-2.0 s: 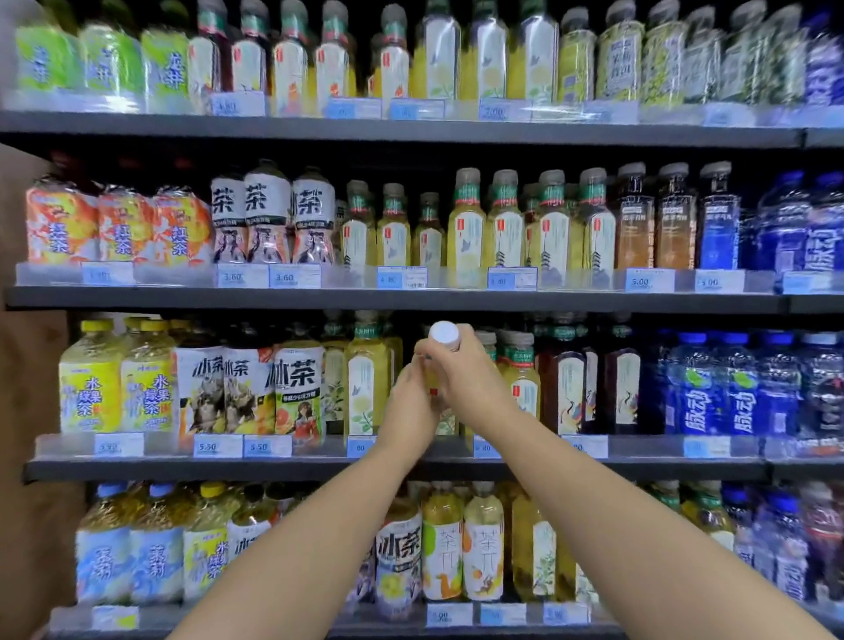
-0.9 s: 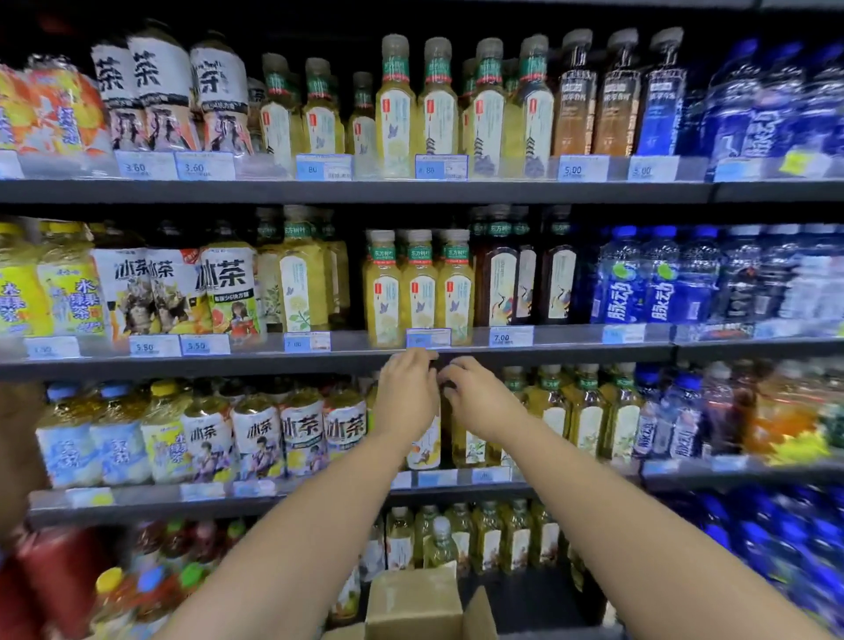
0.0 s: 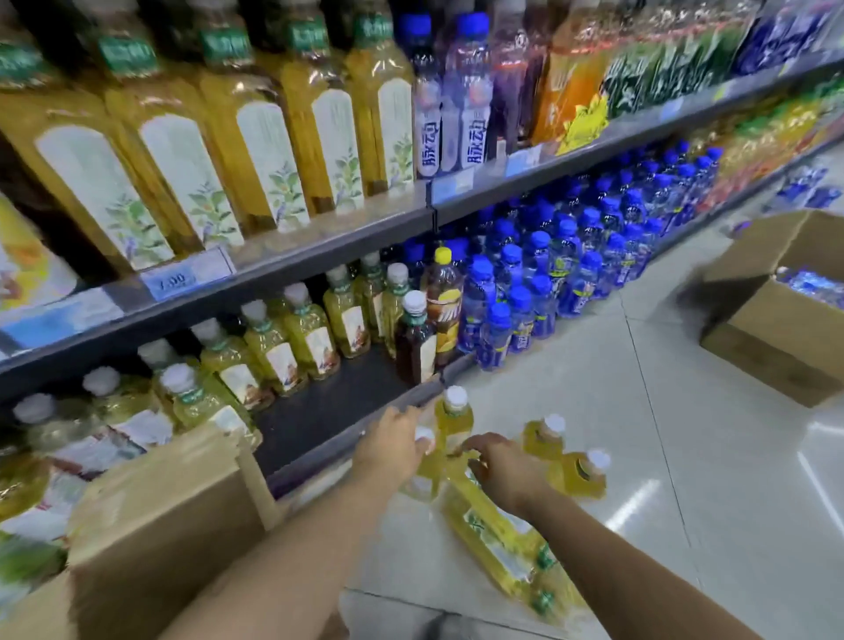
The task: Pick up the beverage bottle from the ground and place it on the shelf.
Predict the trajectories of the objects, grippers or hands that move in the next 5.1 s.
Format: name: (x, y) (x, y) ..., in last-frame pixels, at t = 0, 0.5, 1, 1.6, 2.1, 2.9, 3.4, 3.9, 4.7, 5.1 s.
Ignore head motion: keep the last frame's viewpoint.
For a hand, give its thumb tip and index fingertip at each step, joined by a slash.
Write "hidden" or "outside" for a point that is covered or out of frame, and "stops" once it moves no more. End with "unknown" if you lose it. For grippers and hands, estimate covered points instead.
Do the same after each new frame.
yellow tea bottle with leaf label: (422, 468) (414, 459) (397, 433) (309, 376) (323, 374) (364, 341) (372, 334) stops
yellow tea bottle with red picture label: (454, 420) (454, 420) (454, 420) (454, 420) (454, 420) (454, 420) (446, 425) (425, 422) (329, 365) (327, 371)
left hand: (426, 439)/(418, 417) (421, 436)/(419, 415) (391, 405)/(406, 393) (323, 340)/(311, 318) (321, 324)/(300, 330) (362, 284)/(347, 307) (375, 300)/(355, 301) (325, 406)/(317, 408) (296, 423)/(292, 421) (295, 432)/(289, 429)
right hand: (473, 460)/(461, 448) (437, 470)/(437, 438) (382, 453)/(407, 405) (331, 398)/(343, 353) (329, 408)/(339, 375) (379, 407)/(384, 393) (433, 383)/(438, 370) (409, 397)/(416, 385) (313, 324)/(318, 319) (307, 344)/(323, 323)

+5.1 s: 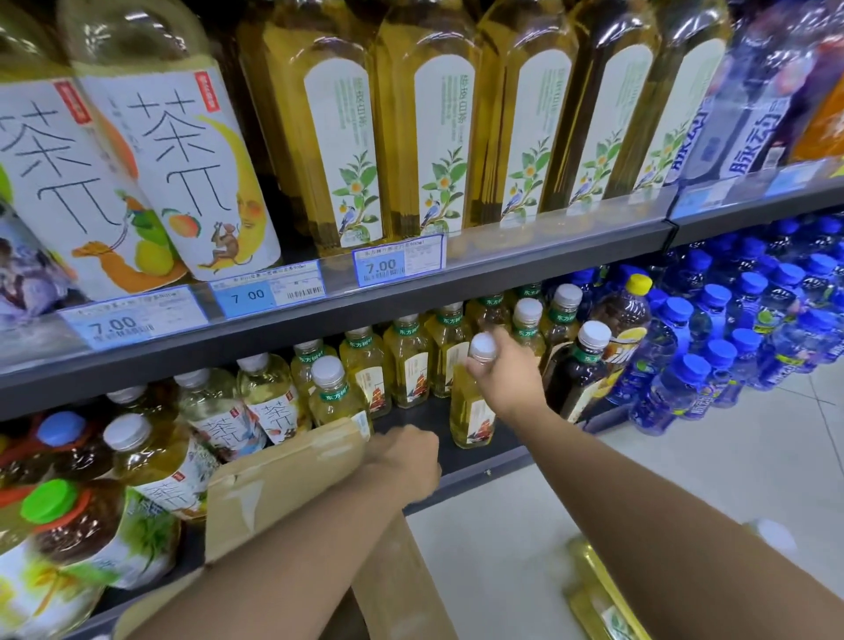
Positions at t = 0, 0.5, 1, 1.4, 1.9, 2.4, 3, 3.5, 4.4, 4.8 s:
yellow tea bottle with red picture label: (475, 396) (468, 378) (471, 363) stops
yellow tea bottle with leaf label: (604, 581) (604, 581) (604, 581) (604, 581) (652, 599) (663, 594) (566, 571) (530, 582) (544, 599) (497, 490)
yellow tea bottle with leaf label: (596, 615) (596, 615) (596, 615) (596, 615) (596, 615) (596, 615) (596, 615) outside (613, 598) (570, 498)
left hand: (433, 461)/(424, 454) (428, 476)/(412, 476) (434, 504)/(432, 492) (605, 627)/(603, 609) outside (652, 637)/(682, 564) (616, 622)/(564, 564) (576, 610)/(524, 566) (548, 588)/(532, 558) (509, 479)/(483, 448)
right hand: (465, 362)/(483, 340) (450, 390)/(487, 372) (490, 446)/(511, 449) (712, 622)/(727, 619) outside outside outside outside (656, 607)/(677, 631) (617, 509)/(618, 472)

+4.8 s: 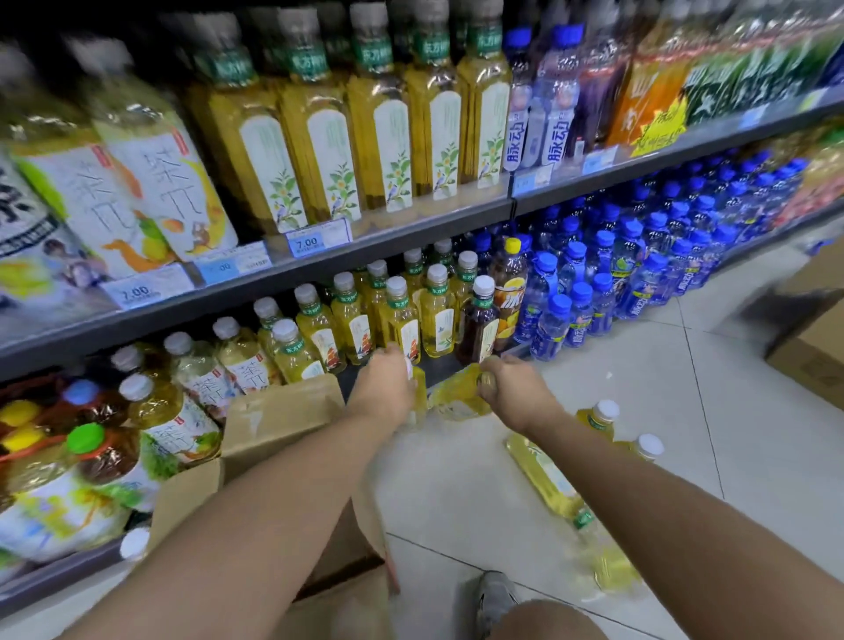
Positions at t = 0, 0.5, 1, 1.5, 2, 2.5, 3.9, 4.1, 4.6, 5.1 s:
yellow tea bottle with leaf label: (411, 393) (342, 346) (340, 358) (333, 340) (335, 346) (335, 354) stops
yellow tea bottle with leaf label: (462, 393) (371, 338) (363, 338) (369, 338) stops
yellow tea bottle with leaf label: (613, 567) (613, 567) (613, 567) (613, 567) (613, 567) (613, 567) (613, 567) (642, 565) (606, 470) (487, 380)
left hand: (410, 377)/(393, 361) (347, 327)/(331, 311) (345, 329)/(325, 323) (355, 382)/(352, 371) (357, 373)/(353, 381) (311, 387)/(289, 385) (630, 511)/(625, 501) (604, 512)/(599, 504) (610, 526)/(602, 458) (499, 390)/(485, 342)
right hand: (480, 387)/(485, 368) (394, 336)/(380, 322) (384, 323)/(361, 307) (372, 379)/(379, 364) (374, 368)/(376, 376) (346, 386)/(350, 380) (687, 555)/(686, 516) (669, 567)/(660, 532) (612, 456)/(644, 471) (493, 345)/(481, 333)

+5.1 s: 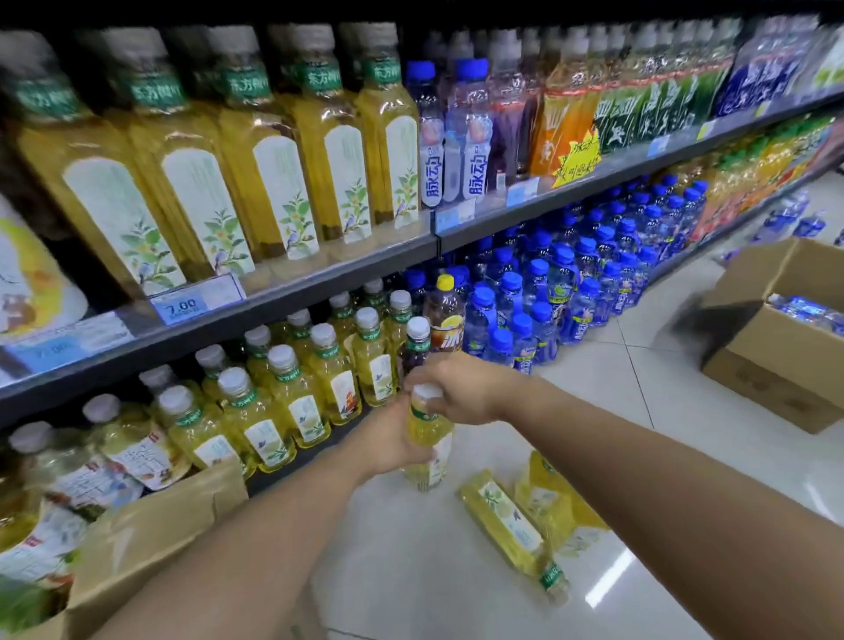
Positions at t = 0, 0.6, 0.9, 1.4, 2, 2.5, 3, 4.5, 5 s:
yellow tea bottle with leaf label: (427, 438) (372, 376) (385, 383) stops
yellow tea bottle with leaf label: (512, 530) (512, 530) (512, 530) (512, 530) (504, 527) (499, 507) (503, 545) (295, 433) (312, 432)
yellow tea bottle with leaf label: (578, 519) (578, 519) (578, 519) (578, 519) (578, 519) (578, 519) (578, 519) (334, 401) (349, 404)
left hand: (440, 453)/(422, 394) (382, 378)/(357, 349) (390, 392)/(374, 356) (397, 407)/(370, 388) (490, 569)/(496, 552) (517, 555)/(530, 499) (515, 533)/(516, 490) (293, 395)/(267, 363) (313, 394)/(299, 380)
right hand: (426, 404)/(412, 389) (408, 387)/(408, 390) (425, 429)/(432, 440) (469, 459)/(474, 467) (543, 586)/(551, 577) (532, 532)/(538, 515) (584, 489)/(584, 455) (328, 368)/(330, 361) (344, 378)/(338, 354)

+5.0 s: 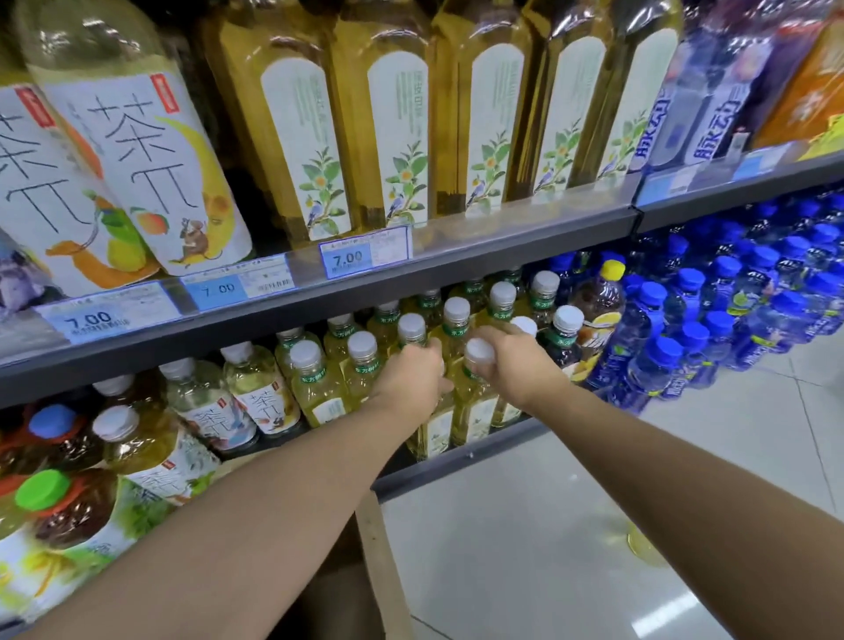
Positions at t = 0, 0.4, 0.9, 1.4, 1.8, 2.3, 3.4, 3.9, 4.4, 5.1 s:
yellow tea bottle with leaf label: (644, 542) (644, 542) (656, 521) (587, 526) (470, 475) (393, 428) (375, 428) stops
open brown cardboard carton: (336, 574) (336, 574) (336, 574) (256, 578) (235, 600) outside outside outside (409, 617) (632, 577)
left hand: (445, 377)/(430, 357) (498, 390)/(506, 356) (580, 543)/(582, 518) (357, 535)/(348, 496) (324, 559)/(339, 515) (317, 569)/(327, 551) (334, 557)/(351, 520) outside outside outside
right hand: (480, 364)/(474, 335) (613, 415)/(607, 412) (704, 529)/(704, 490) (622, 525)/(613, 503) (475, 473)/(471, 453) (363, 411)/(357, 389) (341, 455)/(366, 447) outside/(303, 584) outside/(467, 587) outside/(632, 605)

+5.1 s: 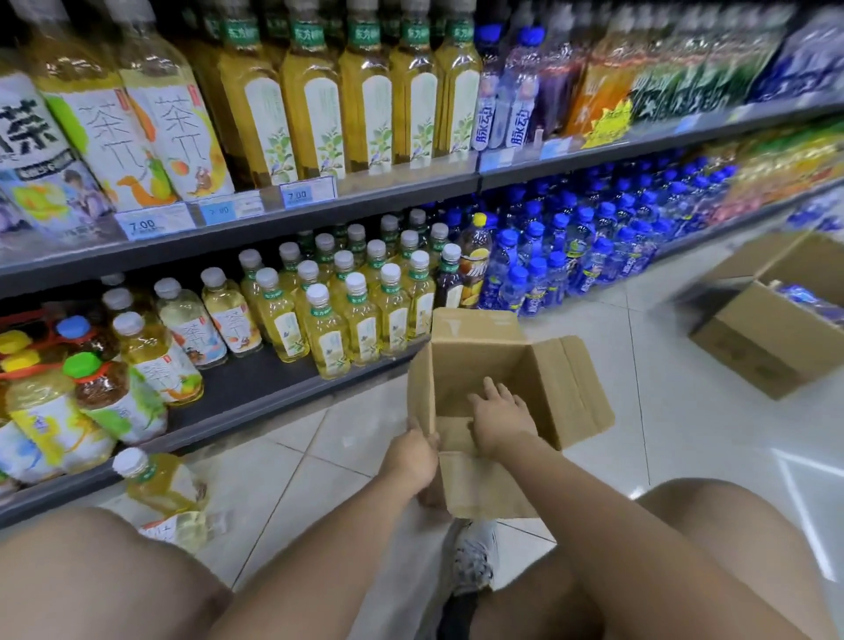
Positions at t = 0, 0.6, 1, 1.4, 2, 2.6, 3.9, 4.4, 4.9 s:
open brown cardboard carton: (491, 409) (492, 359) (492, 359) (492, 359) (492, 359) (492, 359) (492, 359) hidden hidden
yellow tea bottle with red picture label: (161, 483) (161, 483) (161, 483) (146, 488) (187, 439) (285, 338) (287, 354) (295, 345) (295, 345)
pale tea bottle with white and blue label: (178, 530) (178, 530) (178, 530) (178, 530) (178, 530) (178, 530) (178, 530) (178, 530) (139, 546)
left hand: (432, 430)/(418, 427) (279, 415)/(282, 420) (24, 461)/(32, 466) (4, 513)/(14, 502) (100, 461)/(100, 469) (214, 398)/(214, 399) (166, 408)/(168, 412) outside (89, 603)/(60, 587)
right hand: (480, 421)/(471, 394) (360, 358)/(332, 335) (135, 402)/(124, 389) (99, 474)/(113, 458) (139, 407)/(169, 400) (262, 300)/(277, 307) (253, 327)/(241, 306) (95, 559)/(95, 540) (192, 543)/(198, 522)

